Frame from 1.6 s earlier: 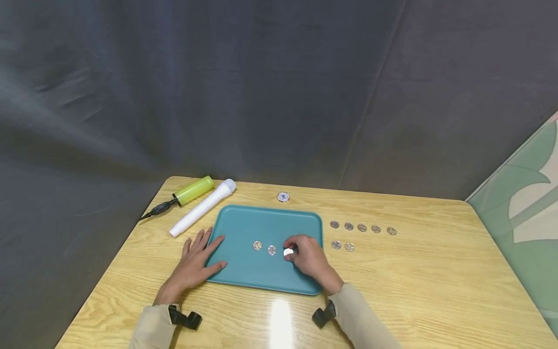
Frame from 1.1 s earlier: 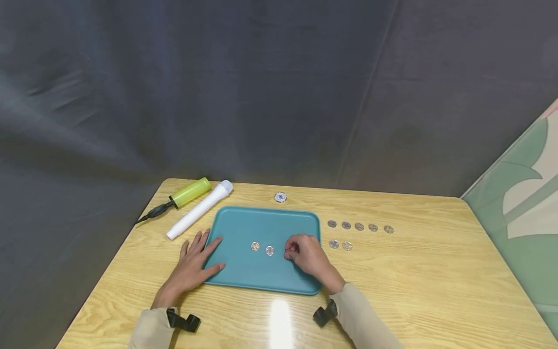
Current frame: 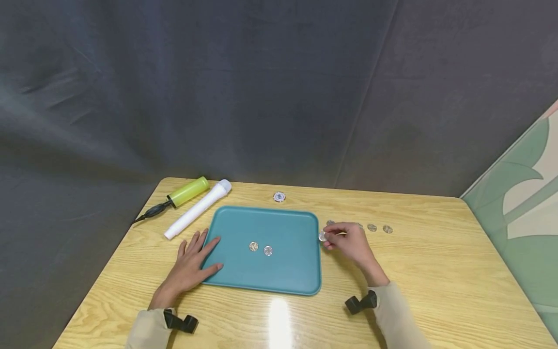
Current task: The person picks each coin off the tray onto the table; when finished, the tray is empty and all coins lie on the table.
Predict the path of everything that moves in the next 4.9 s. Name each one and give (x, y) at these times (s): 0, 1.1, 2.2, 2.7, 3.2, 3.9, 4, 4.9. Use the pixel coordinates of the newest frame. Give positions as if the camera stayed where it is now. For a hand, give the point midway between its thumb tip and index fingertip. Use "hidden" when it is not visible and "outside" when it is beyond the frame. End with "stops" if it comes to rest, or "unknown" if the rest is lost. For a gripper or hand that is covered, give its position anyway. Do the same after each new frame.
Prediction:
silver coin: (322, 237) (361, 244) (360, 250) stops
right hand: (331, 234) (371, 242) (370, 246) (350, 240) (314, 234) (282, 244) (278, 246) (267, 247)

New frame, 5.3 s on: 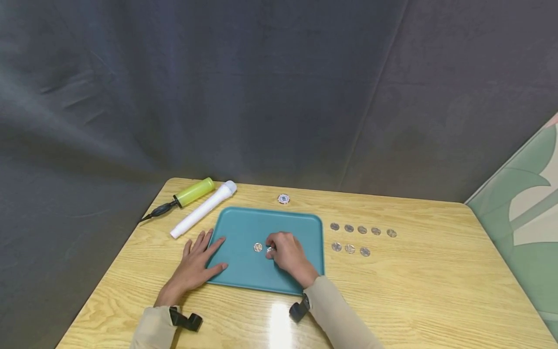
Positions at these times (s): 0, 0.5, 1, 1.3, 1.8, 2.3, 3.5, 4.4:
silver coin: (269, 250) (272, 249) (276, 247) (279, 246) (298, 241) (323, 237) (376, 244) (382, 252)
right hand: (271, 250) (274, 252) (281, 245) (284, 243) (305, 238) (331, 235) (384, 242) (391, 251)

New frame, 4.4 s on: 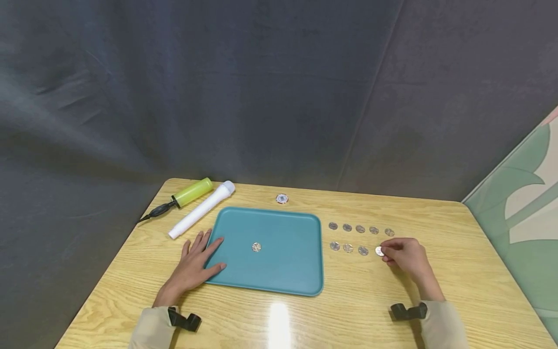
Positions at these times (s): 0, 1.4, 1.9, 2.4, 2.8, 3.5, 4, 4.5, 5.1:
right hand: (389, 249) (326, 228) (293, 232) (269, 242) (259, 247) (258, 251) stops

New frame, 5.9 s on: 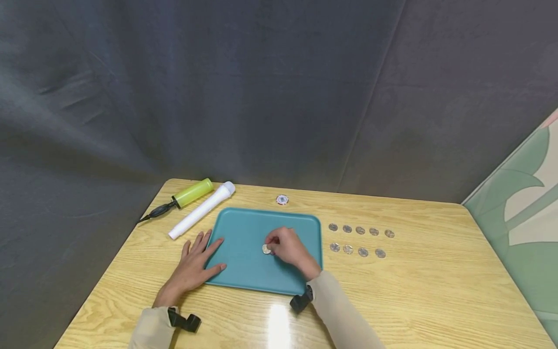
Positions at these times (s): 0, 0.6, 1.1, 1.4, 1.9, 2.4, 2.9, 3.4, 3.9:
pale gold-tinted coin: (266, 249) (277, 246) (297, 243) (310, 241) (333, 237) (354, 238) (379, 245) (393, 252) hidden
right hand: (272, 246) (284, 243) (305, 240) (318, 238) (342, 235) (364, 235) (389, 243) (403, 250) unknown

